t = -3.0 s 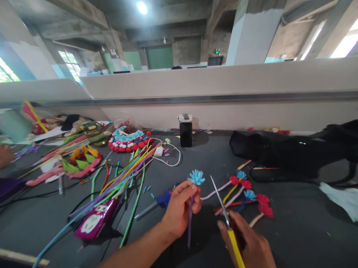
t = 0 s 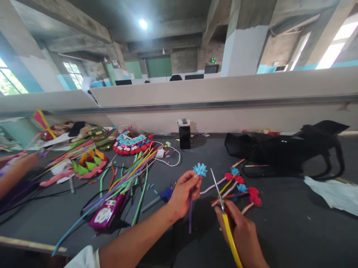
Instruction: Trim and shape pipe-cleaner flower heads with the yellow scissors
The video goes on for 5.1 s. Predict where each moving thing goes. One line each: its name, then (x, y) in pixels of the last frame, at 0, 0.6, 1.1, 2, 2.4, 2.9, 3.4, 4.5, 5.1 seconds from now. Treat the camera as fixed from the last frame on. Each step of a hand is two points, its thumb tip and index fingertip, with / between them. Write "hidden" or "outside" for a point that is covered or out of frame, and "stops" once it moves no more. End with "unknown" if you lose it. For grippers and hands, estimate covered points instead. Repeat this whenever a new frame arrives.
left hand: (199, 175)/(198, 181) (198, 180)/(200, 186) stops

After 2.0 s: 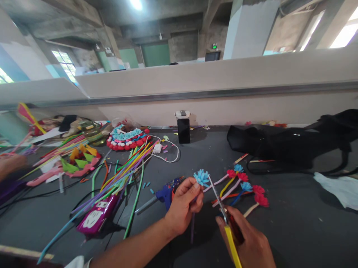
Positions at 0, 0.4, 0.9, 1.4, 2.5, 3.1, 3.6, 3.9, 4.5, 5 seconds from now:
blue pipe-cleaner flower with purple stem: (201, 179) (201, 179) (201, 179) (201, 175) (201, 177) (200, 177) (202, 180) (204, 182) (206, 184) (209, 183)
scissors with yellow and red handles: (226, 220) (227, 220) (226, 219) (226, 208) (228, 218) (227, 219) (227, 218) (226, 217) (226, 224) (226, 217)
left hand: (200, 184)/(200, 191) (200, 184)/(200, 192) (200, 183)/(201, 191) (201, 180)/(199, 186) (197, 182)/(199, 190) (197, 182)/(199, 189) (200, 185)/(202, 193) (203, 188)/(204, 196) (206, 192)/(208, 199) (208, 189)/(210, 196)
right hand: (220, 222)/(221, 211) (221, 222)/(221, 210) (221, 219)/(220, 207) (221, 210)/(218, 205) (222, 219)/(222, 209) (222, 219)/(222, 209) (223, 219)/(222, 208) (223, 219)/(222, 208) (218, 226)/(216, 217) (219, 220)/(216, 212)

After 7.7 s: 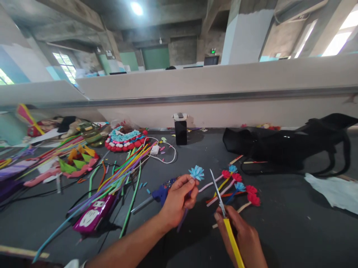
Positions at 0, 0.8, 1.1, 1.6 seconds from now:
scissors with yellow and red handles: (224, 214) (220, 222) (221, 222) (223, 216)
left hand: (195, 179)/(196, 186) (194, 183)/(196, 190) (194, 183)/(196, 191) (188, 179)/(191, 185)
right hand: (217, 216)/(216, 214) (215, 226)/(217, 214) (214, 225)/(217, 213) (221, 222)/(222, 210)

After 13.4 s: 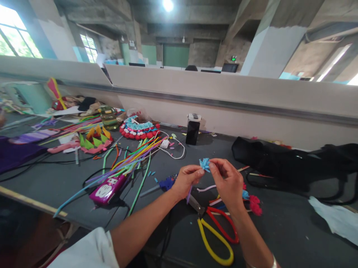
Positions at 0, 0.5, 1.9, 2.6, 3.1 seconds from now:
left hand: (204, 171)/(204, 173) (205, 172)/(206, 172) (202, 169)/(200, 175) (202, 168)/(202, 170) (202, 168)/(201, 166)
right hand: (212, 165)/(209, 164) (213, 166)/(212, 171) (213, 165)/(211, 168) (214, 164)/(211, 166) (210, 165)/(208, 164)

